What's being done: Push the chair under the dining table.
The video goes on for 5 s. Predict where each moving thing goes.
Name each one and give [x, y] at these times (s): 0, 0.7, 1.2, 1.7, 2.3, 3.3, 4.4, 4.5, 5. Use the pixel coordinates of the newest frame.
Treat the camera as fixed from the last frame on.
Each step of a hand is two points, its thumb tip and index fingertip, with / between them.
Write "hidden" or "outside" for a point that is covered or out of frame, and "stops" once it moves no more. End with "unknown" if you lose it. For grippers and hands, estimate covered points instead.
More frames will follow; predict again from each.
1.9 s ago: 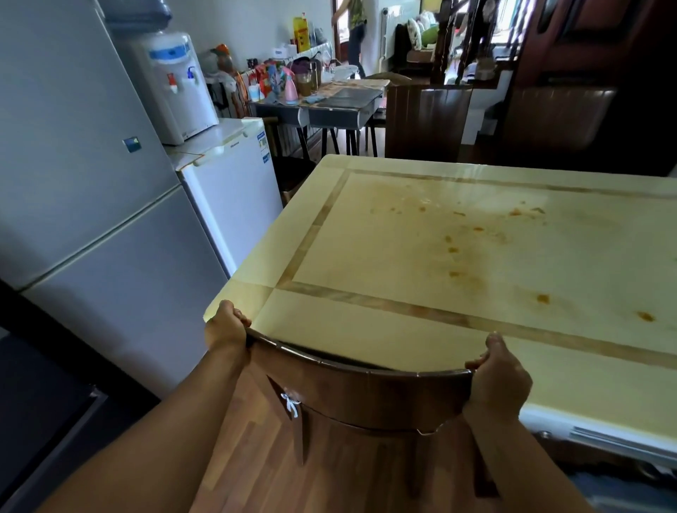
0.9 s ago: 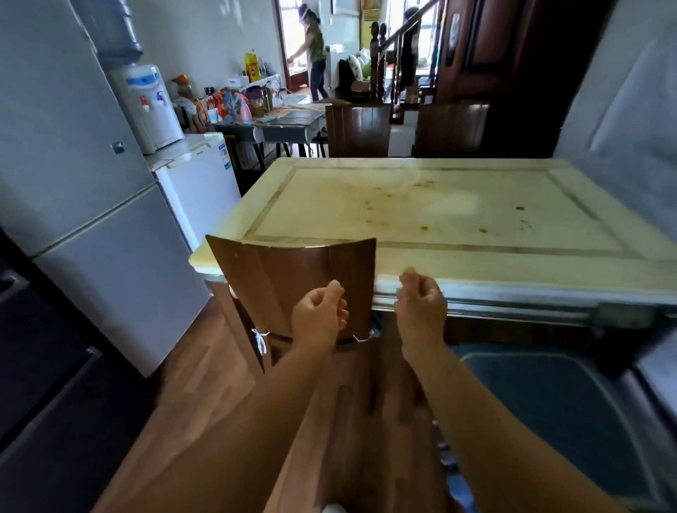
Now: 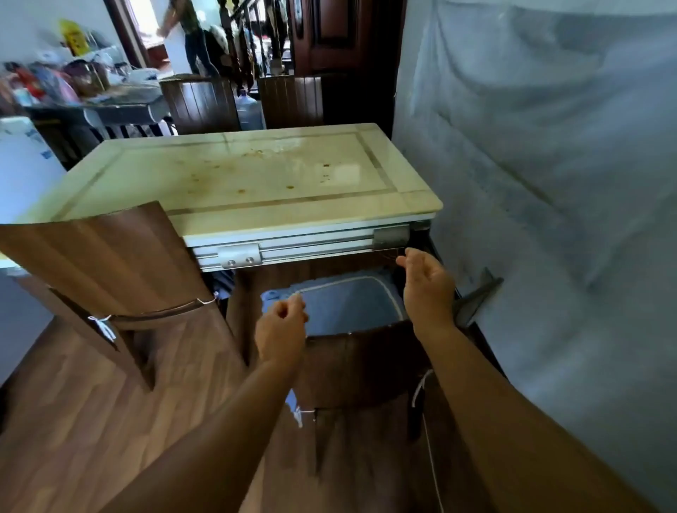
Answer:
wooden dining chair with blue cushion: [354, 365] [390, 345] [343, 299] [326, 251] [323, 238] [335, 239] [335, 239] hidden hidden
left hand: [297, 294]/[308, 308] [266, 305]/[284, 312] [242, 247]/[239, 245] [232, 198]/[244, 204] [236, 189]/[254, 196] [351, 141]/[350, 140] [446, 107]/[448, 112] [439, 106]/[441, 111] [395, 94]/[398, 97]
right hand: [414, 250]/[400, 251] [474, 263]/[477, 275] [428, 220]/[425, 229] [394, 178]/[391, 183] [378, 175]/[376, 181] [403, 139]/[398, 146] [477, 101]/[471, 106] [469, 99]/[460, 105] [417, 88]/[409, 96]

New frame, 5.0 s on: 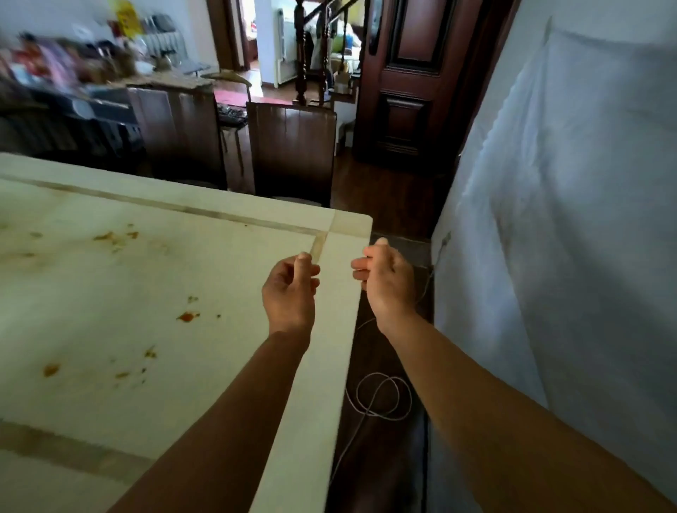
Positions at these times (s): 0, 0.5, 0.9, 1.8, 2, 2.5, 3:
left hand: [303, 253]/[314, 258] [275, 203]/[286, 207] [295, 182]/[302, 186] [344, 107]/[349, 111] [336, 102]/[343, 105] [299, 92]/[300, 93] [278, 102]/[280, 103]
right hand: [382, 240]/[363, 250] [323, 192]/[307, 202] [339, 175]/[326, 183] [359, 99]/[355, 105] [348, 93]/[344, 98] [305, 75]/[302, 81] [266, 83]/[269, 87]

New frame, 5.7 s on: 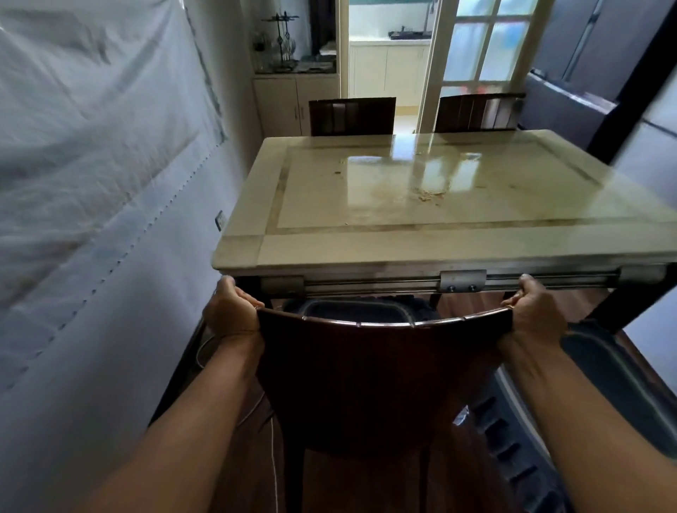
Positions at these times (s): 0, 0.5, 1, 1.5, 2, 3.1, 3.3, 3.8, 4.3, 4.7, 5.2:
wooden dining chair with blue cushion: [376, 381] [361, 331] [359, 296] [361, 300] [369, 293] stops
wooden dining chair with blue cushion: [613, 376] [613, 376] [613, 376] [613, 376] [613, 376] [613, 376] outside outside [657, 369] [614, 303] [604, 281]
left hand: [228, 280]/[244, 293] [253, 253]/[271, 268] [261, 223]/[282, 237] [272, 224]/[286, 238] [391, 262]/[392, 266] outside outside [646, 344]/outside [571, 248]/[614, 274] [543, 215]/[577, 232] [542, 208]/[579, 220]
right hand: [525, 276]/[514, 294] [470, 240]/[468, 251] [450, 213]/[437, 225] [446, 219]/[446, 220] [460, 261]/[454, 262] outside outside outside outside outside outside

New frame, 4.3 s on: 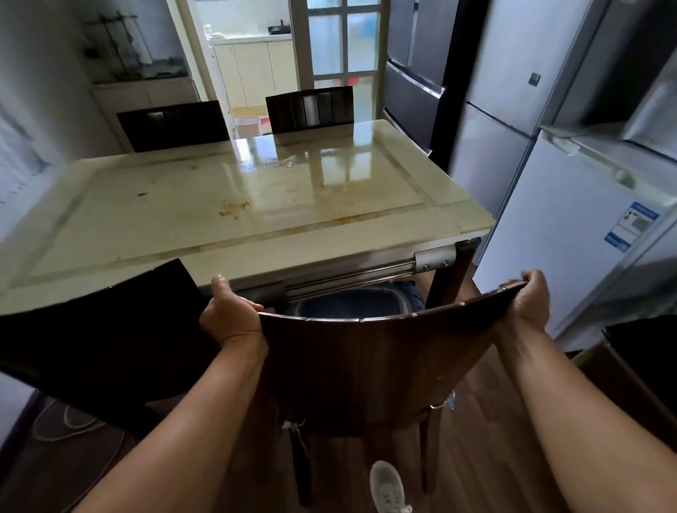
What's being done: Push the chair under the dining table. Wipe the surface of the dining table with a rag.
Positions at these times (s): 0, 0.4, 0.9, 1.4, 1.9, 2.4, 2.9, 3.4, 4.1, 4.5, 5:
wooden dining chair with blue cushion: [376, 370] [365, 326] [367, 305] [372, 304] [369, 298] [371, 292] [382, 278] stops
left hand: [220, 276]/[255, 300] [250, 231]/[278, 245] [269, 219]/[300, 228] [279, 234]/[303, 245] [301, 246]/[291, 248] [310, 229]/[300, 235] [445, 224]/[449, 232] outside outside outside outside
right hand: [519, 271]/[508, 280] [473, 209]/[466, 216] [460, 195]/[459, 197] [476, 201]/[460, 208] [436, 222]/[459, 219] [430, 214]/[460, 217] [503, 205]/[484, 223] outside outside outside outside

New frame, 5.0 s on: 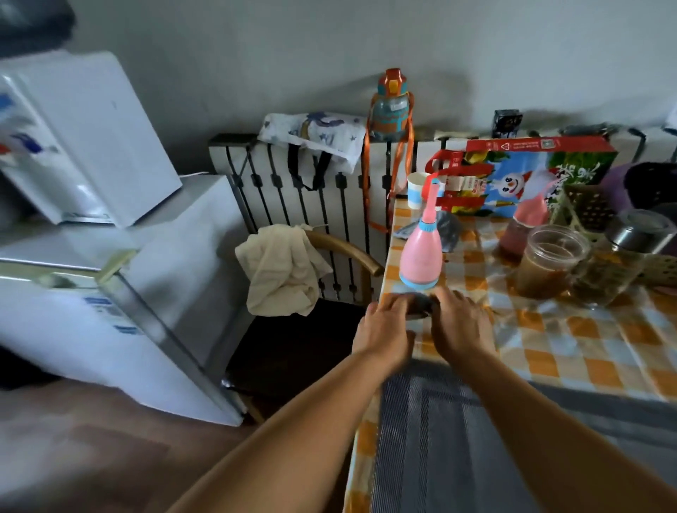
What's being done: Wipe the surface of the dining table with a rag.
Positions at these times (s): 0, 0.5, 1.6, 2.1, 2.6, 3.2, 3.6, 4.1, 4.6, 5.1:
blue rag: [419, 306] [182, 367] hidden hidden hidden hidden hidden hidden hidden hidden
left hand: [407, 326]/[415, 291] [171, 376]/[170, 356] unknown
right hand: [436, 302]/[432, 298] [173, 364]/[164, 347] unknown

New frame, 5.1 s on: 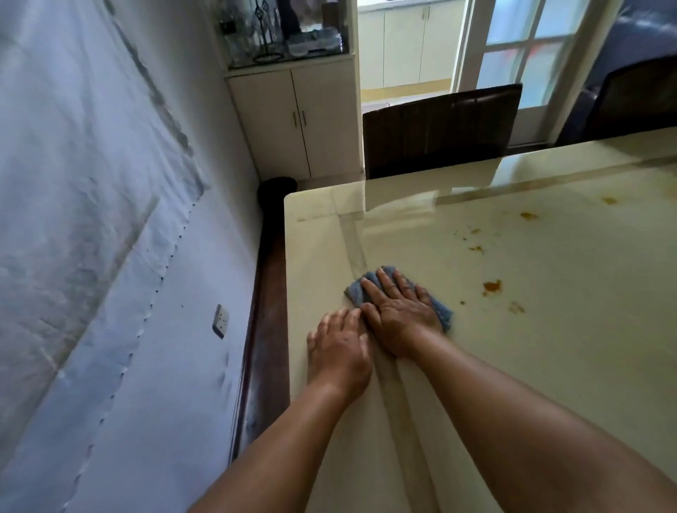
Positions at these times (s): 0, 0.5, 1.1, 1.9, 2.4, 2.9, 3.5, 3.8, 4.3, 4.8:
blue rag: [396, 297] [509, 289] [442, 308] [446, 244] [461, 214] [459, 193] [440, 246] [476, 246] [459, 316] outside
left hand: [364, 328]/[357, 302] [377, 299]/[379, 270] [390, 296]/[388, 277] [406, 248]/[403, 231] [404, 237]/[399, 220] [404, 237]/[400, 216] [402, 231]/[402, 228] [382, 265]/[391, 259] [358, 358]/[370, 359] outside
right hand: [362, 299]/[365, 272] [476, 278]/[487, 255] [415, 310]/[420, 279] [420, 248]/[418, 224] [436, 205]/[443, 187] [438, 186]/[445, 172] [403, 258]/[396, 230] [444, 240]/[448, 222] [427, 326]/[419, 293] outside

